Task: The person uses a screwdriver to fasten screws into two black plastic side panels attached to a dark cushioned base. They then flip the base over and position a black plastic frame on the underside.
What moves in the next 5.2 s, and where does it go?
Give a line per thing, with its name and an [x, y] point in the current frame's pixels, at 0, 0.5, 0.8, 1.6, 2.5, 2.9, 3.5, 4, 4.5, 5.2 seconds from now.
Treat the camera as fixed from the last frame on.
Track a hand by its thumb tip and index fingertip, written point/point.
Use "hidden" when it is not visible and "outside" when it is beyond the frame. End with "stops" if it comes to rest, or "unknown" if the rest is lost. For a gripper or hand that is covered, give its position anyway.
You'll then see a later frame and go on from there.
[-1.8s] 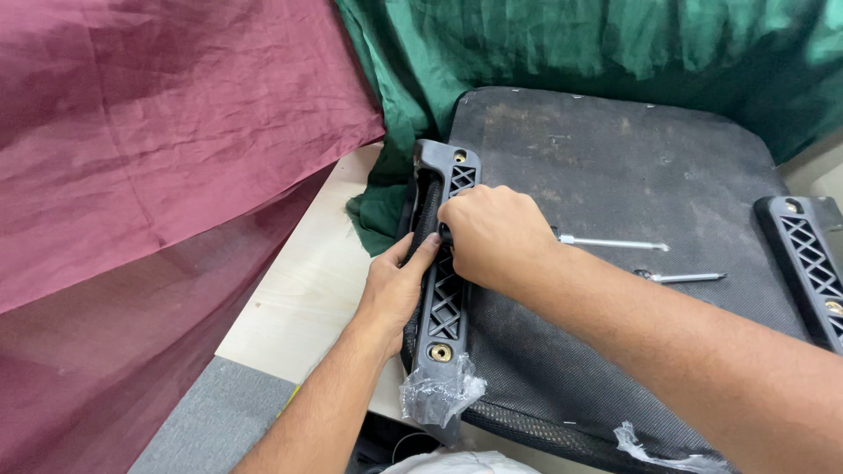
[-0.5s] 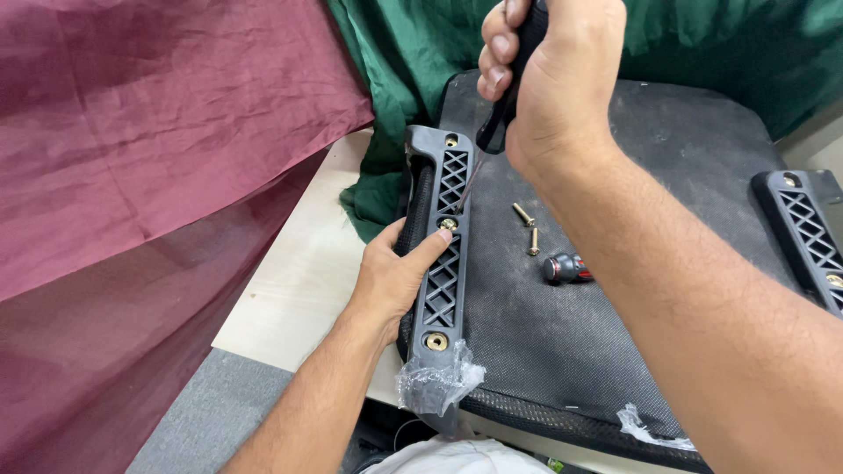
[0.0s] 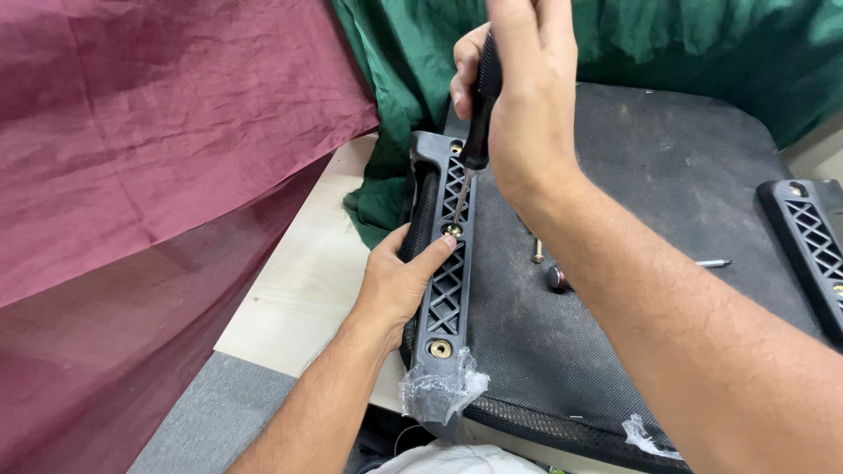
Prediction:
black-handled screwdriver: [478, 138] [464, 128] [469, 130] [475, 128] [467, 124] [471, 129] [469, 126] [470, 125] [507, 121] [581, 246]
right hand: outside/[488, 26] [458, 23]/[455, 1] [460, 36]/[472, 3] [475, 25]/[477, 1] [462, 47]/[466, 0] [451, 46]/[472, 12] [459, 41]/[480, 26] [466, 34]/outside [471, 29]/[460, 20] [450, 228]/[465, 216]

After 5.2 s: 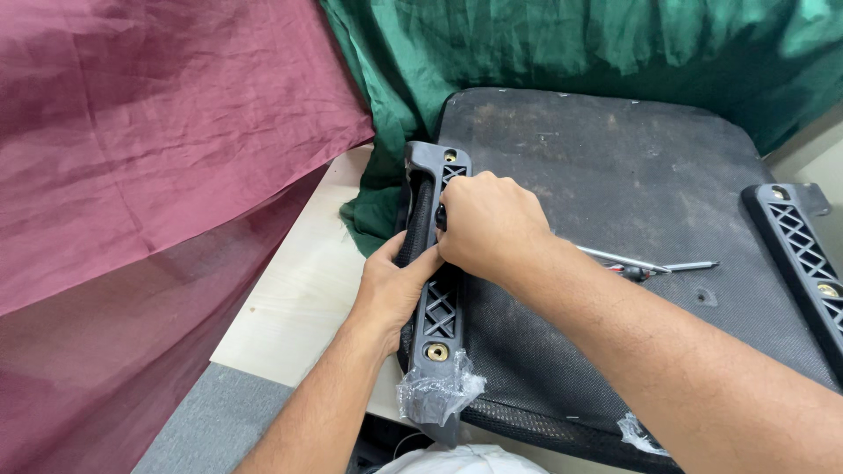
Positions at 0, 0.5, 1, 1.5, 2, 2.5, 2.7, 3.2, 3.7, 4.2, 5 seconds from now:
black-handled screwdriver: [574, 249] [561, 226] [555, 244] [587, 232] [604, 246] [597, 235] [619, 249] [561, 226] [610, 255] [456, 213] [602, 240]

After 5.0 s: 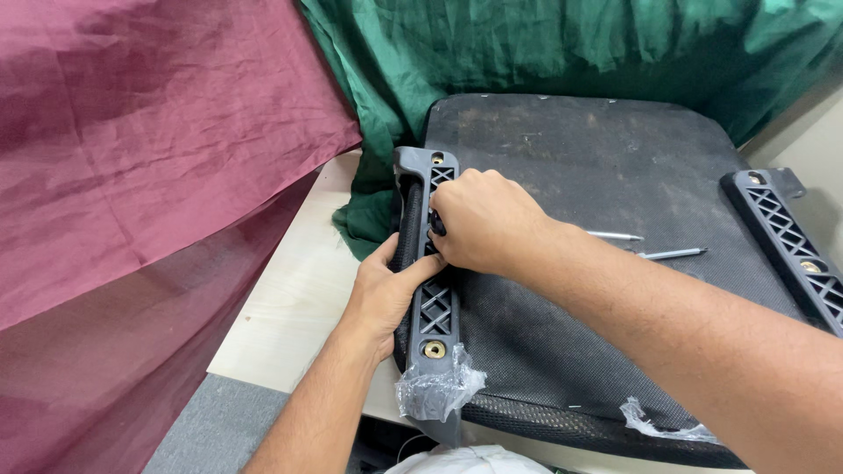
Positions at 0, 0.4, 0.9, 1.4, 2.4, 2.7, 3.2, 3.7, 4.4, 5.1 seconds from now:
black-handled screwdriver: [590, 234] [548, 203] [441, 220] [450, 213] [603, 227] [604, 230] [450, 211] [449, 208] [562, 186] [675, 248]
red and black screwdriver: [645, 257] [645, 257] [645, 257] [645, 257] [645, 257] [645, 257] [645, 257] [645, 257] [645, 257] [625, 272]
brass screw: hidden hidden hidden [434, 233] [435, 236] [436, 235] [436, 234] [436, 236] [543, 232] [528, 236]
right hand: [444, 238]/[452, 226] [453, 247]/[446, 228] [441, 235]/[455, 225] [447, 236]/[436, 223] [446, 233]/[450, 221] [437, 235]/[445, 217] [450, 233]/[437, 220] [445, 232]/[446, 219] [548, 221]/[548, 214] [615, 270]/[631, 240]

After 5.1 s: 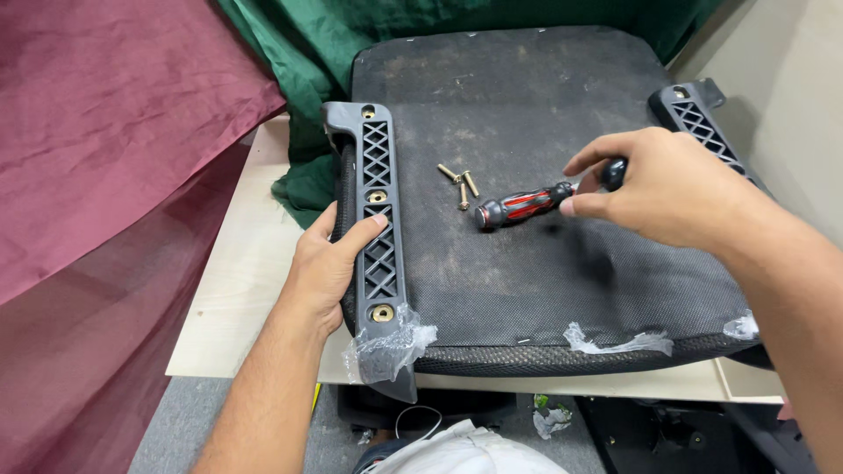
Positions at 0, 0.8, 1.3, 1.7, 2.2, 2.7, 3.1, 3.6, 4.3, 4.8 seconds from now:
black-handled screwdriver: [614, 174] [555, 161] [560, 166] [582, 153] stops
brass screw: [472, 184] [472, 184] [472, 184] hidden hidden hidden [538, 180] [673, 218] [696, 350] [707, 413]
brass screw: [449, 174] [449, 174] [449, 174] [449, 174] [449, 181] [463, 192] [527, 148] [663, 202] [697, 342] [713, 409]
brass screw: [464, 196] [464, 196] [464, 196] [464, 196] [489, 191] [516, 185] [540, 181] [686, 221] [715, 361] [727, 423]
right hand: [559, 205]/[572, 173] [515, 189]/[535, 176] [505, 139]/[509, 104] [448, 224]/[463, 168] [461, 204]/[449, 193] [470, 214]/[463, 202] [542, 161]/[533, 152] [664, 175]/[654, 175] [833, 280]/[801, 320] [713, 386]/[697, 386]

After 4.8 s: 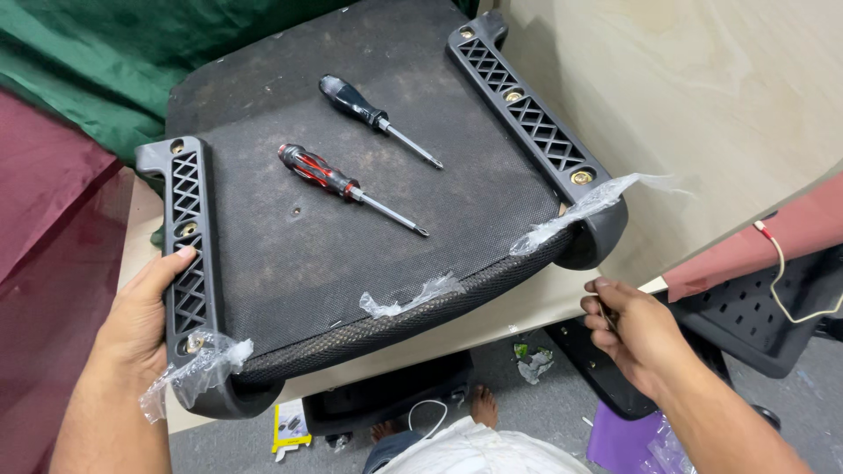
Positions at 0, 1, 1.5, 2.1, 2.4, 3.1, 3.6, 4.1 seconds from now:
dark cushioned chair seat: [353, 174] [353, 174] [353, 174] [353, 174] [353, 174] [370, 173] [366, 180] [377, 183]
black plastic lattice armrest: [188, 253] [196, 237] [188, 232] [174, 245] [173, 244] [177, 242] [179, 238] [183, 239]
left hand: [187, 255]/[201, 245] [197, 239]/[213, 240] [186, 235]/[202, 238] [172, 248]/[188, 255] [172, 247]/[188, 255] [174, 246]/[190, 257] [176, 242]/[190, 250] [181, 243]/[194, 252]
right hand: [601, 285]/[589, 291] [538, 247]/[544, 240] [571, 261]/[576, 245] [563, 260]/[573, 234] [547, 266]/[553, 244] [549, 263]/[561, 237] [514, 262]/[514, 252] [554, 255]/[558, 234]

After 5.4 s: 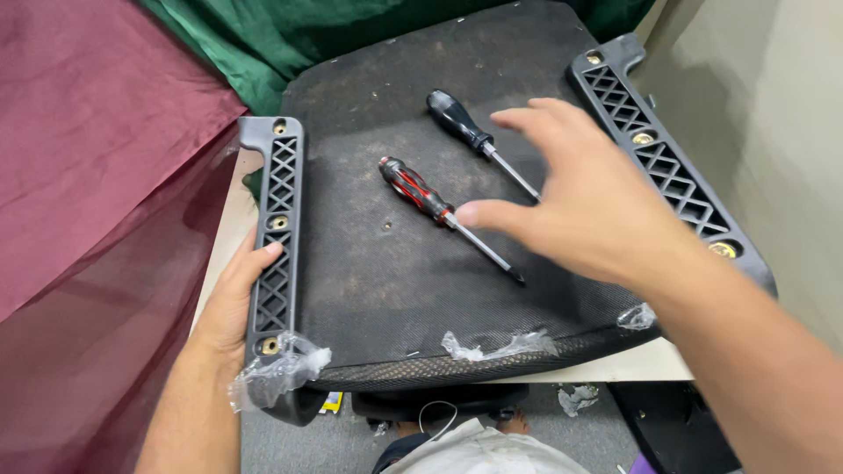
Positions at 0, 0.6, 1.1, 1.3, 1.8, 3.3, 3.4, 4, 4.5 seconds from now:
black-handled screwdriver: [482, 144] [463, 107] [700, 102] [700, 107] [697, 179] outside outside [466, 433] [655, 295]
red and black screwdriver: [443, 213] [465, 138] [739, 101] [735, 118] [718, 188] outside outside [432, 449] [611, 317]
dark cushioned chair seat: [461, 195] [467, 189] [472, 190] [469, 186] [452, 189] [400, 297] [393, 296] [414, 274] [430, 248]
black plastic lattice armrest: [277, 246] [319, 246] [313, 248] [309, 246] [261, 223] [303, 189] [298, 194] [299, 221] [294, 206]
left hand: [278, 247]/[290, 213] [316, 251]/[299, 221] [312, 254]/[315, 212] [309, 251]/[313, 210] [263, 223]/[267, 179] [298, 190]/[311, 182] [294, 195]/[305, 188] [297, 231]/[304, 215] [305, 223]/[292, 229]
right hand: [488, 218]/[518, 120] [472, 156]/[480, 116] [684, 119]/[692, 147] [688, 123]/[676, 152] [642, 201]/[649, 209] [443, 445]/outside [430, 436]/outside [393, 425]/[411, 437] [558, 304]/[581, 317]

